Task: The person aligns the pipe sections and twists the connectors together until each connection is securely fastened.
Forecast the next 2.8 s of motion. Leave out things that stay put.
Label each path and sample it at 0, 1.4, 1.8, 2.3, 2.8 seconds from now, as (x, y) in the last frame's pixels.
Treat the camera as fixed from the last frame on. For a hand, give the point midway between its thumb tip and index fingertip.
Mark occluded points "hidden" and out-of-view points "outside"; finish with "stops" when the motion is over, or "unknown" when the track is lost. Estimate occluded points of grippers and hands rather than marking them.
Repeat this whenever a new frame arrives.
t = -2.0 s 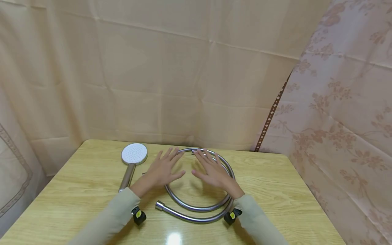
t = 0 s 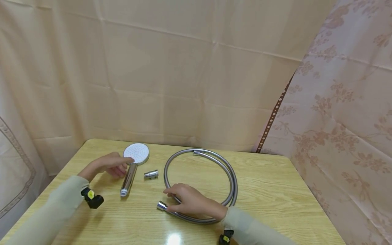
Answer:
chrome shower head with round white face: (135, 162) (135, 159) (135, 160) (136, 158) (135, 151)
coiled metal shower hose: (200, 220) (201, 219) (201, 217) (201, 209) (201, 209)
left hand: (130, 165) (137, 169) (138, 168) (136, 166) (138, 162)
right hand: (165, 200) (166, 210) (165, 207) (164, 201) (166, 188)

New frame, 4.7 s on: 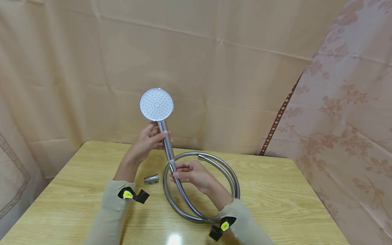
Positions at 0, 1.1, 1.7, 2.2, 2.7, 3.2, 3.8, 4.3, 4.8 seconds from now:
chrome shower head with round white face: (160, 118) (159, 121) (159, 120) (157, 123) (154, 124) (158, 121) (161, 120) (166, 120) (165, 120)
left hand: (167, 128) (167, 129) (169, 133) (168, 140) (167, 143) (168, 139) (172, 137) stops

